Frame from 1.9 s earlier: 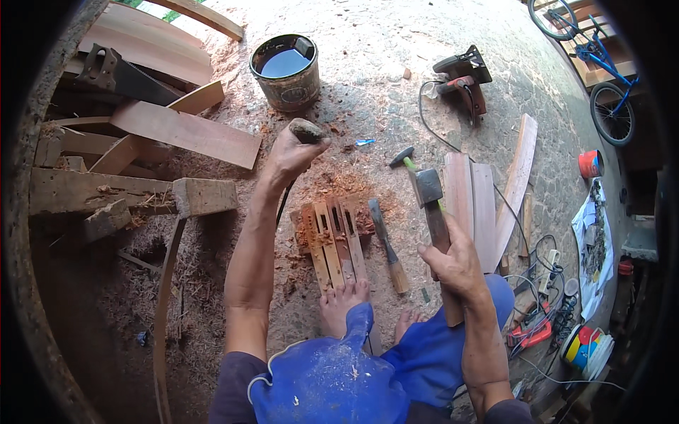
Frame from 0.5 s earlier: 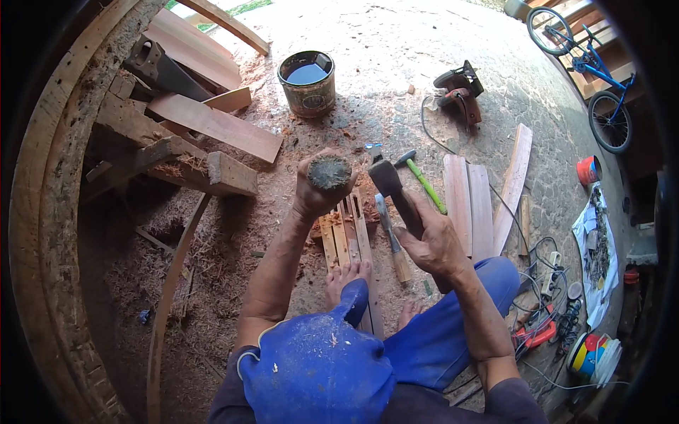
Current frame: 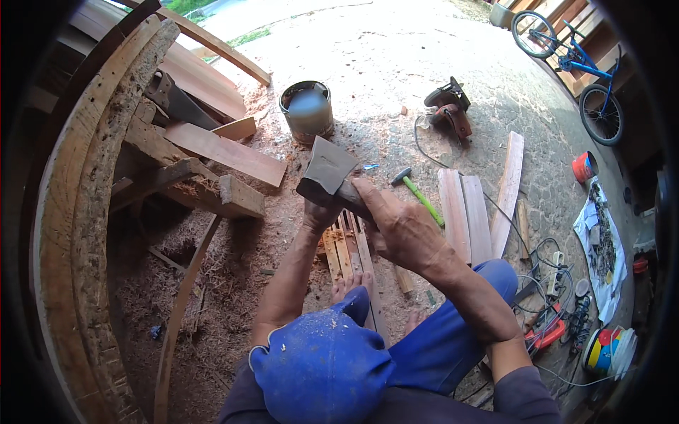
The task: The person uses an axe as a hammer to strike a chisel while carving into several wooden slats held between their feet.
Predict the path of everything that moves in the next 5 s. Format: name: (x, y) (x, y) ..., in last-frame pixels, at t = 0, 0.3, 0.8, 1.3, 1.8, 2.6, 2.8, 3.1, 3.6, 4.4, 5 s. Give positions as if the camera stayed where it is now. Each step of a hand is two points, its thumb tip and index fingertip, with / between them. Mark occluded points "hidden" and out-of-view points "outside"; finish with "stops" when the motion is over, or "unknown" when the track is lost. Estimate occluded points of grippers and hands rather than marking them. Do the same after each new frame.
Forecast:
axe with wooden handle: (346, 191) (345, 190) (353, 193) (343, 170) (347, 160) (376, 198) (395, 193) (401, 196) (387, 178) (488, 128) (407, 235)
long chisel with mushroomed handle end: (321, 207) (320, 201) (329, 204) (327, 189) (318, 171) (283, 179) (300, 193) (308, 197) (322, 190) (335, 214) (331, 220)
left hand: (349, 192)/(345, 179) (353, 189)/(349, 179) (353, 194)/(344, 191) (343, 162)/(336, 154) (331, 147)/(328, 148) (310, 173)/(299, 167) (327, 187)/(316, 181) (332, 190)/(324, 192) (351, 194)/(343, 198) (356, 212)/(350, 209) (352, 208)/(340, 212)
right hand: (372, 218)/(362, 177) (371, 218)/(364, 185) (385, 212)/(376, 183) (374, 191)/(364, 168) (376, 183)/(366, 159) (371, 217)/(374, 197) (384, 213)/(387, 195) (391, 220)/(394, 202) (381, 214)/(384, 176) (421, 185)/(440, 131) (398, 258)/(404, 229)

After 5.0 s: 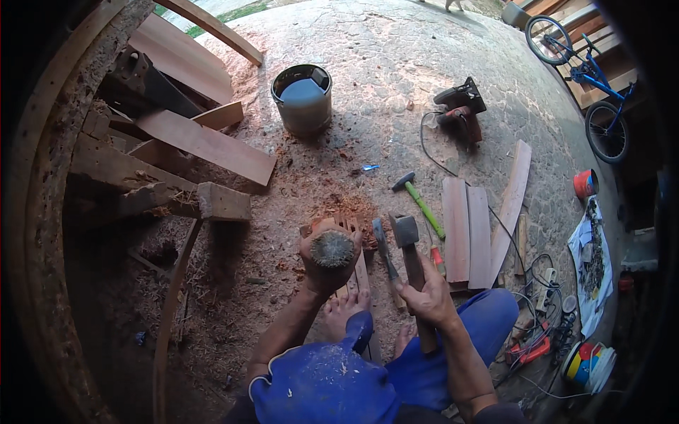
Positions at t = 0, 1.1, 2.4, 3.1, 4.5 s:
axe with wooden handle: (413, 262) (408, 238) (331, 93) (347, 146) (336, 148)
long chisel with mushroomed handle end: (332, 250) (321, 202) (316, 157) (322, 194) (318, 164)
left hand: (357, 238)/(343, 241) (356, 204)/(343, 193) (338, 150)/(336, 149) (347, 183)/(338, 187) (335, 156)/(332, 154)
right hand: (401, 287)/(409, 253) (394, 269)/(406, 222) (361, 125)/(350, 103) (385, 174)/(365, 146) (373, 161)/(357, 142)

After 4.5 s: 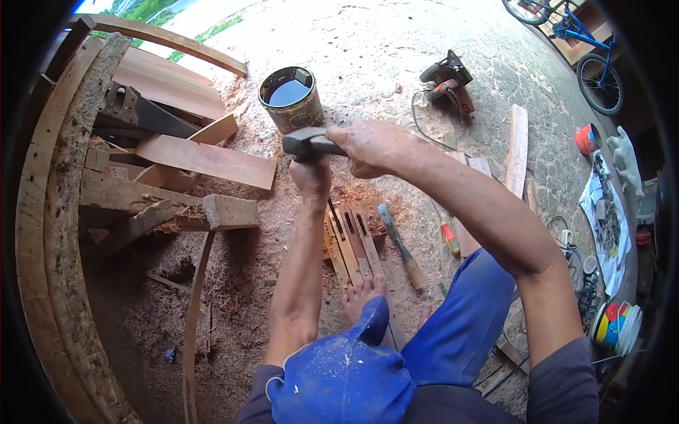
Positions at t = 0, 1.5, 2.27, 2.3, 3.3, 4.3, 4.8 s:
axe with wooden handle: (324, 143) (437, 211) (411, 219) (410, 221) (412, 215) (416, 210) (403, 195)
long chisel with mushroomed handle end: (312, 162) (259, 257) (279, 188) (276, 194) (314, 216) (269, 150) (284, 182)
left hand: (327, 151)/(324, 150) (347, 246)/(328, 206) (302, 171)/(287, 174) (300, 174)/(288, 179) (382, 195)/(342, 172) (308, 129)/(292, 131) (316, 159)/(302, 160)
right hand: (361, 149)/(343, 134) (429, 231)/(432, 204) (403, 239)/(402, 221) (404, 241)/(403, 223) (395, 231)/(396, 222) (402, 227)/(402, 219) (389, 208)/(391, 199)

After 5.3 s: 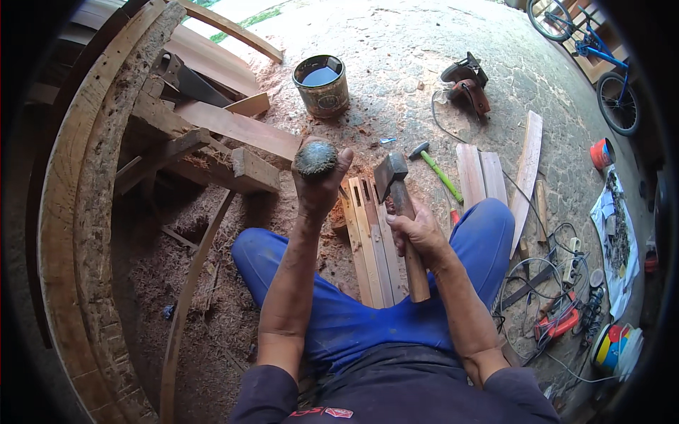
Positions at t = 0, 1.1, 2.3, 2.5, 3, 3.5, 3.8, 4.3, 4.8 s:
axe with wooden handle: (401, 201) (394, 211) (404, 194) (405, 185) (380, 149) (344, 162) (416, 25) (362, 152) (343, 157)
long chisel with mushroomed handle end: (316, 162) (321, 155) (319, 161) (331, 158) (318, 171) (325, 174) (333, 166) (328, 170) (324, 179)
left hand: (346, 152)/(336, 153) (346, 152)/(339, 160) (352, 160)/(342, 160) (358, 158)/(349, 160) (346, 167)/(335, 169) (360, 162)/(352, 154) (359, 165)/(352, 164) (360, 168)/(353, 164) (360, 175)/(353, 165)
right hand: (389, 217)/(390, 201) (386, 226)/(390, 222) (397, 215)/(401, 200) (396, 217)/(402, 184) (399, 195)/(396, 139) (386, 189)/(368, 142) (396, 134)/(401, 80) (392, 181)/(383, 140) (386, 194)/(369, 156)

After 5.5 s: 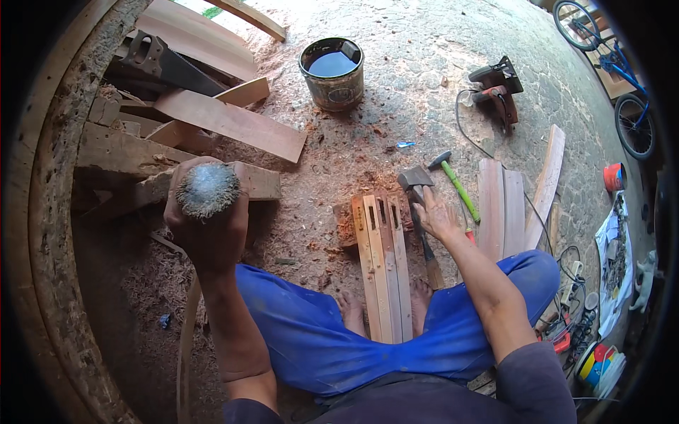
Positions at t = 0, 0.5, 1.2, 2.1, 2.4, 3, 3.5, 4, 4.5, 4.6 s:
axe with wooden handle: (420, 196) (409, 190) (409, 190) (409, 190) (409, 190) (415, 202) (422, 168) (480, 218) (464, 225) (463, 225)
long chisel with mushroomed handle end: (208, 192) (161, 222) (168, 217) (171, 207) (170, 201) (214, 203) (306, 181) (334, 188) (337, 180) (336, 182)
left hand: (241, 165)/(222, 164) (175, 181)/(152, 170) (181, 187)/(157, 181) (185, 174)/(167, 166) (187, 172)/(166, 167) (264, 160)/(236, 159) (344, 170)/(333, 169) (366, 187)/(358, 182) (367, 184)/(365, 175) (368, 183)/(362, 178)
right hand: (416, 205)/(426, 188) (375, 116)/(381, 124) (331, 68)/(327, 73) (353, 202)/(362, 209) (347, 200)/(356, 206) (420, 222)/(426, 204) (412, 177)/(415, 177) (447, 231)/(458, 199) (437, 236)/(446, 205) (437, 236)/(445, 205)

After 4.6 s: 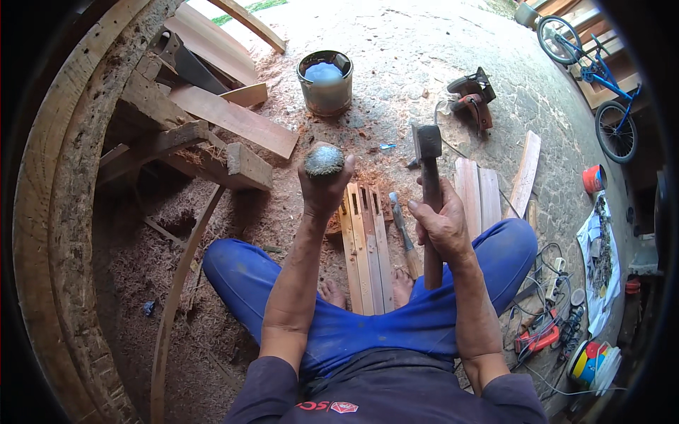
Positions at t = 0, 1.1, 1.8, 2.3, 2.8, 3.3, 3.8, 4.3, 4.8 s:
axe with wooden handle: (431, 182) (422, 193) (364, 145) (441, 57) (410, 109) (368, 149) (366, 155) (394, 172) (440, 171)
long chisel with mushroomed handle end: (324, 164) (340, 152) (330, 157) (326, 144) (332, 150) (325, 155) (333, 168) (308, 206) (354, 152)
left hand: (352, 166)/(347, 161) (364, 151)/(356, 165) (356, 155)/(351, 146) (345, 143)/(343, 151) (358, 147)/(355, 153) (354, 142)/(349, 135) (360, 152)/(354, 145) (329, 185)/(326, 191) (374, 151)/(367, 156)
right hand: (411, 204)/(418, 180) (411, 218)/(417, 190) (393, 177)/(389, 146) (406, 97)/(414, 44) (406, 151)/(409, 103) (395, 169)/(389, 148) (394, 175)/(376, 143) (406, 201)/(398, 165) (421, 202)/(426, 163)

